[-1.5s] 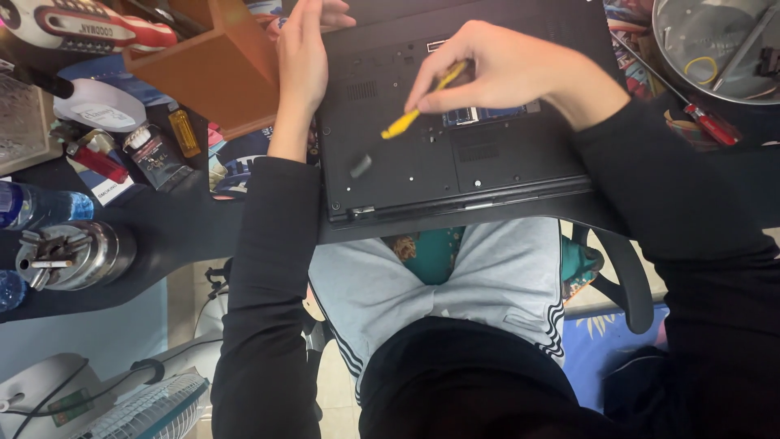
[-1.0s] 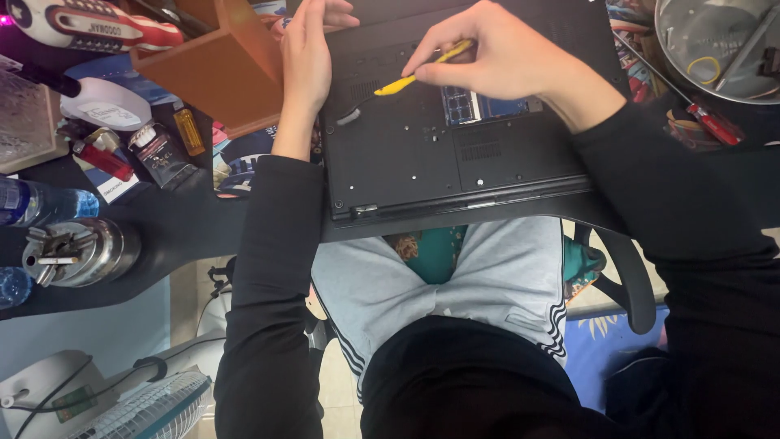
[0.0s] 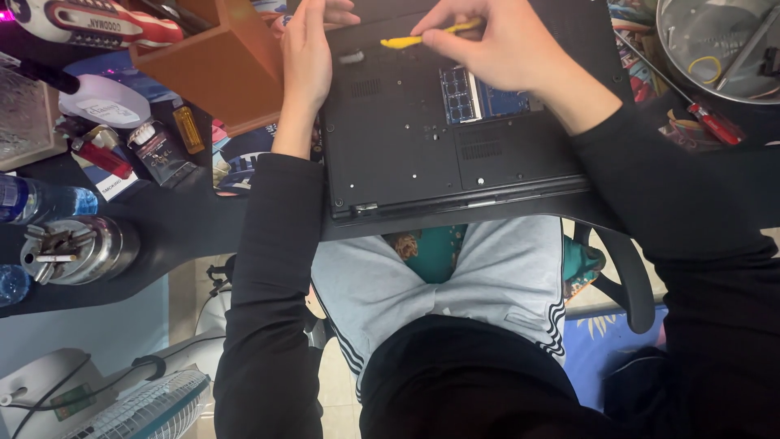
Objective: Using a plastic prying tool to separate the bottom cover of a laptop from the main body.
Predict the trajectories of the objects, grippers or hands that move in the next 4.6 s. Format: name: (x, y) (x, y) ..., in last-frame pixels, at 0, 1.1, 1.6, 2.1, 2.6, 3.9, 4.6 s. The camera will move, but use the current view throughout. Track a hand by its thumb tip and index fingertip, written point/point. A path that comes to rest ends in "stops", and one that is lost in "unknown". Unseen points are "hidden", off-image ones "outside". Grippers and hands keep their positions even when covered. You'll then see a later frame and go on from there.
yellow and black toothbrush: (408, 41) (409, 40) (409, 52) (415, 31) (417, 27) (399, 161) (414, 137)
right hand: (423, 45)/(416, 48) (428, 38)/(419, 37) (428, 40)/(421, 43) (433, 31)/(426, 30) (434, 25)/(428, 23) (410, 152)/(394, 153) (430, 127)/(415, 127)

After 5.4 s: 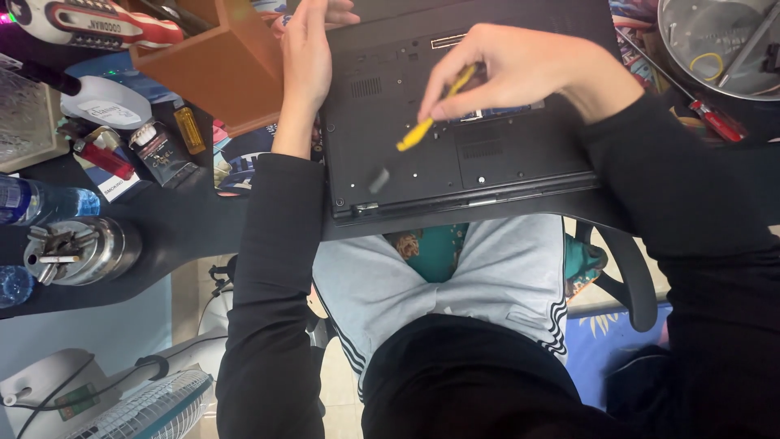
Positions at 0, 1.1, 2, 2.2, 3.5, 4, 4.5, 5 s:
yellow and black toothbrush: (419, 130) (421, 145) (417, 136) (410, 124) (404, 78) (404, 36) (414, 73) (423, 110)
left hand: outside/(350, 7) outside/(350, 5) outside/(351, 7) outside/(351, 5) outside/(351, 7) outside/(350, 12) outside/(352, 18) outside/(355, 22)
right hand: (435, 115)/(418, 115) (435, 127)/(416, 128) (431, 119)/(417, 122) (429, 117)/(414, 117) (421, 62)/(412, 66) (421, 43)/(412, 41) unknown

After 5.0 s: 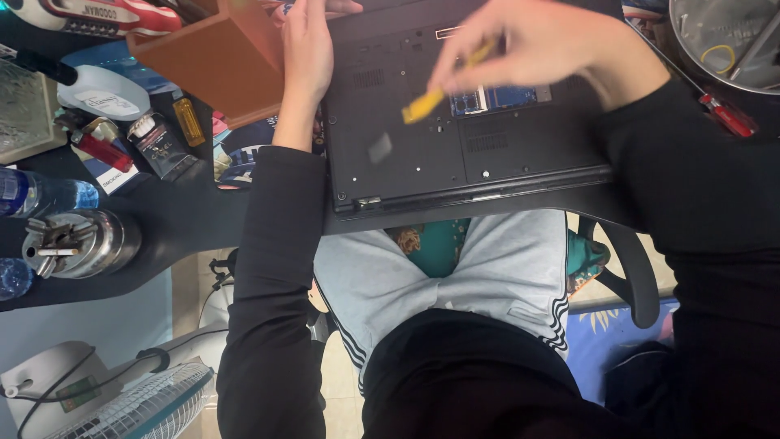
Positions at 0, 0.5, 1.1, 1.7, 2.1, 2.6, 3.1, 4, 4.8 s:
yellow and black toothbrush: (428, 102) (411, 154) (406, 154) (417, 135) (419, 143) (424, 149) (427, 140) (421, 138) (416, 104)
right hand: (444, 80)/(428, 82) (425, 143)/(408, 146) (420, 147)/(404, 148) (437, 130)/(422, 131) (438, 134)/(421, 137) (439, 135)/(421, 139) (442, 131)/(425, 134) (441, 128)/(421, 130) (436, 102)/(421, 103)

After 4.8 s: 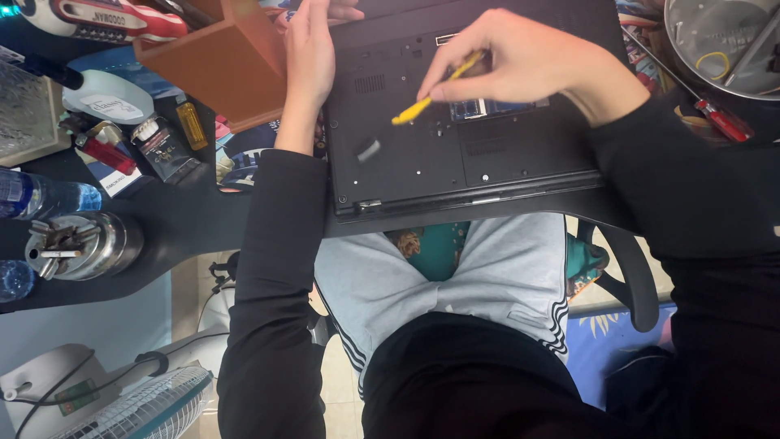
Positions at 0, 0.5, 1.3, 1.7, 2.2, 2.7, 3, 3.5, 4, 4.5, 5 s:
yellow and black toothbrush: (417, 109) (420, 102) (419, 47) (428, 31) (426, 31) (425, 38) (430, 24) (425, 29) (421, 37) (414, 82) (407, 141)
right hand: (437, 106)/(421, 107) (436, 85)/(423, 84) (437, 36)/(430, 37) (448, 24)/(442, 27) (445, 26)/(440, 27) (444, 29)/(437, 27) (446, 27)/(436, 26) (445, 24)/(438, 23) (441, 29)/(433, 25) (430, 75)/(419, 74) (425, 134)/(409, 137)

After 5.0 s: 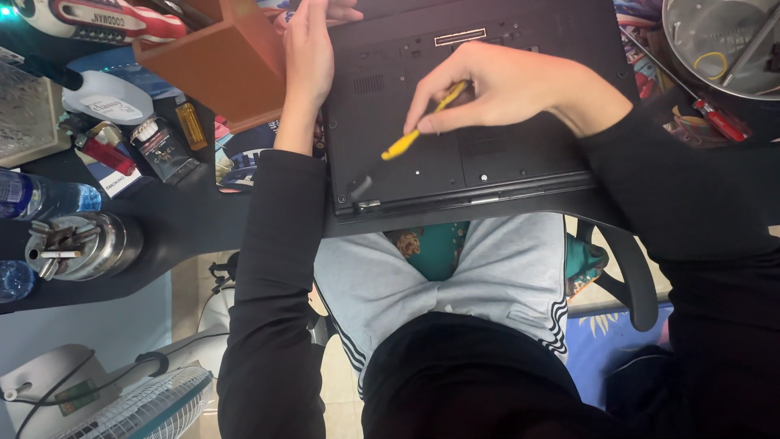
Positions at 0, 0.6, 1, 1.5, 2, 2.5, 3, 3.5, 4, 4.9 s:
yellow and black toothbrush: (406, 141) (426, 142) (427, 142) (419, 129) (418, 132) (409, 104) (406, 64) (406, 47) (426, 27) (422, 124)
right hand: (424, 134)/(408, 137) (438, 126)/(423, 129) (438, 126)/(423, 130) (437, 123)/(421, 126) (434, 119)/(418, 122) (429, 106)/(415, 108) (421, 71)/(412, 71) (428, 35)/(420, 33) (443, 30)/(434, 29) (439, 107)/(422, 109)

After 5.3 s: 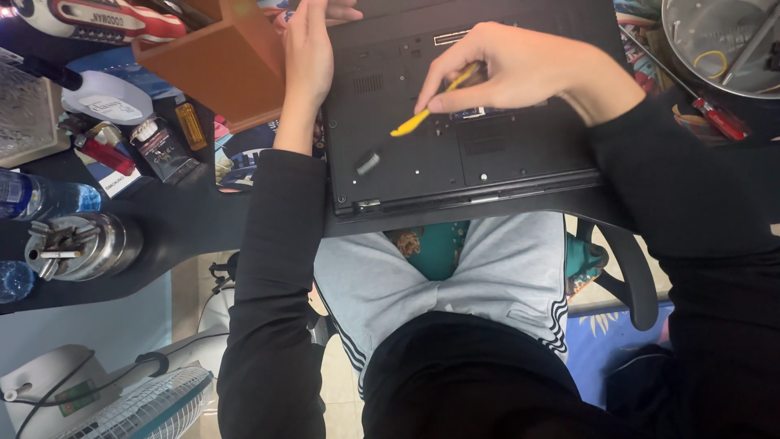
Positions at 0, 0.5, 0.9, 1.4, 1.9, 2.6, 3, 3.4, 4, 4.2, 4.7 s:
yellow and black toothbrush: (416, 121) (412, 134) (408, 139) (421, 139) (433, 143) (429, 129) (431, 133) (426, 144) (421, 132) (426, 138) (412, 121)
right hand: (434, 115)/(419, 118) (430, 124)/(412, 128) (428, 132)/(409, 134) (433, 122)/(416, 125) (447, 129)/(432, 133) (446, 122)/(430, 125) (447, 122)/(430, 124) (439, 129)/(423, 133) (435, 118)/(418, 118) stops

